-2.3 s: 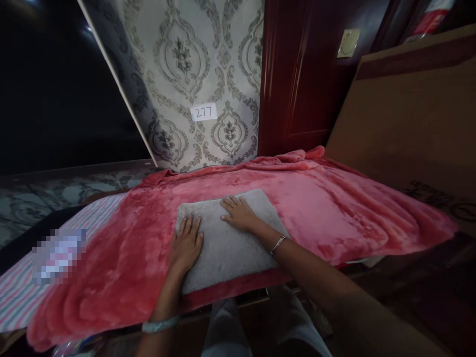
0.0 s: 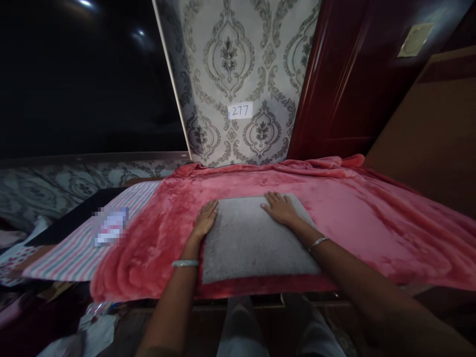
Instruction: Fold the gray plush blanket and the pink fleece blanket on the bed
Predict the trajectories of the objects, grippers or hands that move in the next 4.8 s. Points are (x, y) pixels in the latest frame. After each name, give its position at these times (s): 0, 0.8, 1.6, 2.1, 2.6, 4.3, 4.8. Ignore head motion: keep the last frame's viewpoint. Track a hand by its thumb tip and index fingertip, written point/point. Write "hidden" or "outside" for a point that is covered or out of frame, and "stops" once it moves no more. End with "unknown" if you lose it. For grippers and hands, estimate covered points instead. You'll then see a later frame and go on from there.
gray plush cloth: (256, 236) (256, 236) (256, 236) (256, 236) (256, 236) (268, 235) (267, 236)
left hand: (215, 210)/(218, 202) (210, 213)/(217, 203) (210, 208)/(215, 200) (244, 239)/(241, 222) (244, 237)/(240, 220) unknown
right hand: (262, 205)/(265, 195) (213, 221)/(214, 207) (299, 215)/(300, 203) (268, 245)/(266, 225) (317, 245)/(313, 227) (286, 200)/(284, 199) (286, 199)/(286, 202)

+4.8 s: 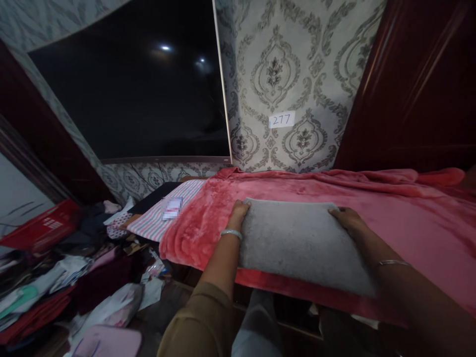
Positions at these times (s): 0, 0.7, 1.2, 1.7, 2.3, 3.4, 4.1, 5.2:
gray plush cloth: (297, 241) (299, 173) (296, 227) stops
left hand: (249, 199)/(246, 200) (246, 155)/(241, 148) (230, 250)/(239, 243) (266, 214)/(264, 200) (271, 222)/(266, 208) (270, 222)/(267, 208) (249, 229)/(251, 219) (250, 234)/(253, 222)
right hand: (326, 208)/(325, 212) (362, 151)/(363, 144) (373, 282)/(352, 259) (298, 220)/(297, 201) (315, 230)/(322, 215) (313, 206)/(321, 200) (254, 232)/(255, 217) (284, 219)/(288, 202)

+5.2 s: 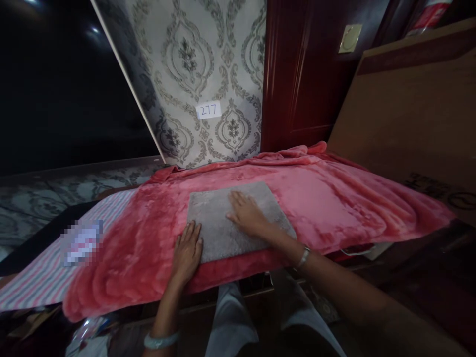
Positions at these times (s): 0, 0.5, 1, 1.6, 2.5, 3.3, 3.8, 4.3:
right hand: (227, 213)/(228, 195) (219, 207)/(222, 196) (251, 197)/(254, 185) (192, 210)/(195, 198) (241, 199)/(246, 189) (262, 237)/(263, 219) (224, 259)/(218, 234) (240, 262)/(232, 238)

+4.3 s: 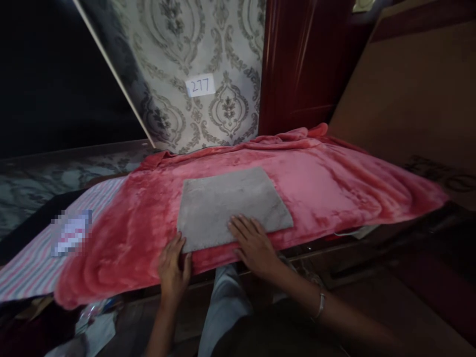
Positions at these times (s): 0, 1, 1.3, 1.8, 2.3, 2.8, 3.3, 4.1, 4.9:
left hand: (188, 252)/(186, 239) (190, 248)/(185, 236) (190, 249)/(185, 236) (190, 249)/(185, 236) (190, 253)/(185, 239) (187, 245)/(185, 228) (201, 249)/(193, 228) (209, 219)/(201, 203) (199, 224)/(196, 208)
right hand: (236, 248)/(227, 224) (290, 218)/(288, 219) (291, 220)/(284, 215) (289, 219)/(288, 219) (295, 217)/(292, 216) (198, 245)/(190, 223) (228, 224)/(221, 212) (231, 223)/(223, 211) (207, 223)/(199, 208)

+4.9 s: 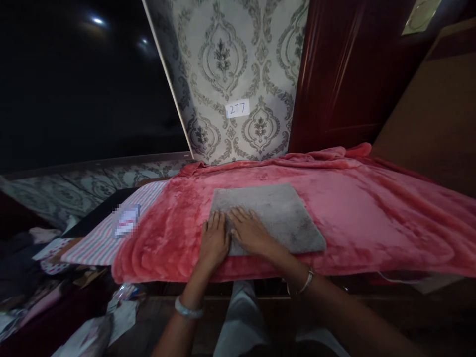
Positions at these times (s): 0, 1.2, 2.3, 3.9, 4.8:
gray plush cloth: (260, 218) (260, 218) (260, 218) (257, 218) (265, 240)
left hand: (226, 229)/(224, 214) (237, 221)/(243, 214) (235, 211)/(231, 199) (215, 203)/(209, 198) (224, 227)/(213, 215)
right hand: (233, 230)/(227, 215) (245, 239)/(239, 229) (284, 208)/(288, 195) (306, 214)/(308, 201) (317, 226)/(308, 217)

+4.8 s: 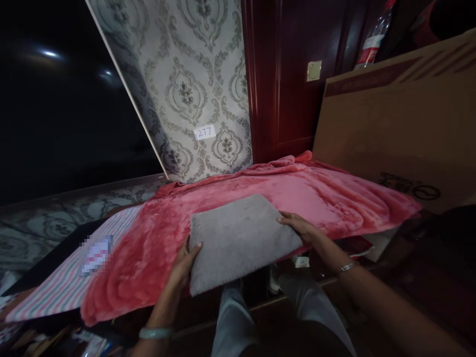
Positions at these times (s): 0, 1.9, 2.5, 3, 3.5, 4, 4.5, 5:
gray plush cloth: (238, 240) (319, 228) hidden outside outside outside outside outside
left hand: (202, 237)/(193, 230) (284, 203)/(276, 200) outside outside outside outside outside outside
right hand: (277, 220)/(271, 215) (390, 246)/(386, 232) unknown

